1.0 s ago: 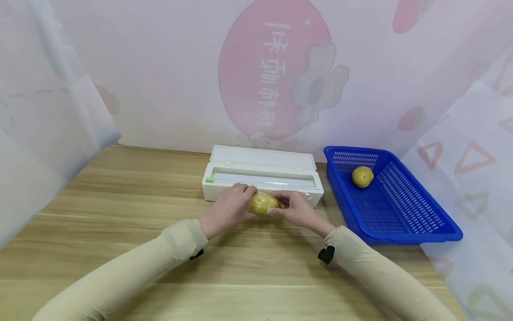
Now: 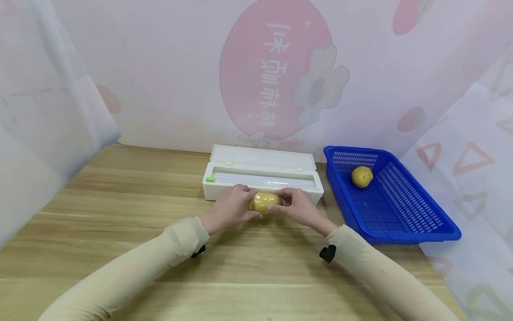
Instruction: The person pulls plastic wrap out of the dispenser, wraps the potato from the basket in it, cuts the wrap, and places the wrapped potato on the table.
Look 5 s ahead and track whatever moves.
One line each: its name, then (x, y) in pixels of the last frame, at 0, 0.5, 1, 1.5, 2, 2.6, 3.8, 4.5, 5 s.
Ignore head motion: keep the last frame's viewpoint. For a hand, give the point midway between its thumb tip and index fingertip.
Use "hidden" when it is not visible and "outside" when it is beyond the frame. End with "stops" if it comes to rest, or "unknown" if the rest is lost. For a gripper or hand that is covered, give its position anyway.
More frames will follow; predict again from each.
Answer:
yellow potato: (265, 202) (263, 203) (263, 201) (262, 202) (262, 206) (262, 208) (257, 210) stops
sheet of clear plastic wrap: (265, 196) (263, 197) (263, 196) (260, 195) (260, 200) (262, 203) (245, 210) stops
left hand: (251, 207) (250, 207) (249, 204) (248, 205) (247, 209) (247, 208) (228, 184) (214, 181) (212, 183)
right hand: (260, 202) (261, 204) (261, 201) (261, 200) (259, 206) (260, 210) (259, 200) (236, 182) (214, 176)

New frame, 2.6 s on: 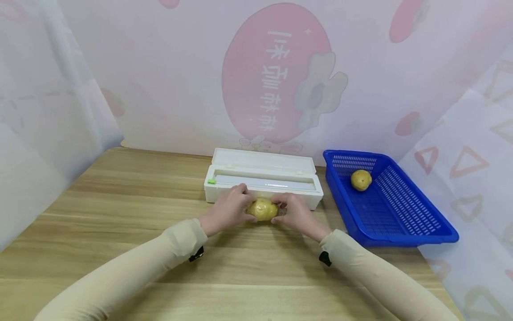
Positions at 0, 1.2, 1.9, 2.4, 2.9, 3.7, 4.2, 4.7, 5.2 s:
green slide cutter: (212, 181) (212, 181) (212, 181) (212, 181) (210, 181) (211, 181) (215, 181) (232, 184) (268, 186)
left hand: (247, 210) (229, 186) (215, 184) (213, 186) stops
right hand: (261, 212) (259, 202) (237, 184) (216, 178) (205, 181) (207, 182) (210, 183) (224, 185) (261, 188)

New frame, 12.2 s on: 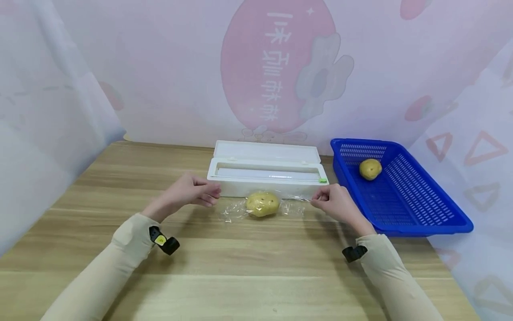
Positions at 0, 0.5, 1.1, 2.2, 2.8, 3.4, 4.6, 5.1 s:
sheet of clear plastic wrap: (263, 203) (264, 205) (265, 206) (263, 202) (268, 202) (273, 217) (266, 222) (266, 222)
left hand: (211, 189) (215, 194) (215, 205) (214, 192) (246, 198) (249, 200) (252, 205) (253, 205)
right hand: (302, 202) (303, 205) (304, 211) (302, 205) (268, 187) (261, 199) (252, 204) (252, 204)

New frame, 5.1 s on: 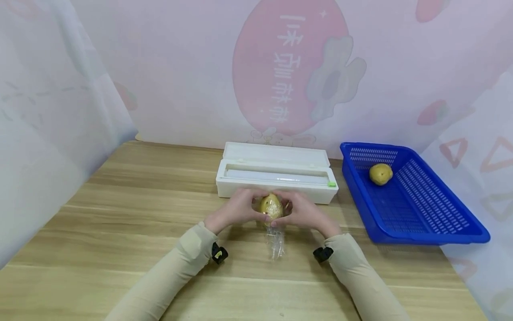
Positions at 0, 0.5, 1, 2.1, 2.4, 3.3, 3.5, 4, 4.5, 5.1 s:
yellow potato: (272, 208) (274, 208) (273, 209) (273, 219) (274, 224) stops
left hand: (262, 207) (261, 205) (255, 218) (266, 229) (267, 225) (263, 219) (262, 218) (263, 212) (263, 216) (266, 216)
right hand: (260, 207) (267, 205) (280, 228) (275, 219) (274, 220) (265, 219) (265, 219) (267, 218) (267, 213) (265, 212)

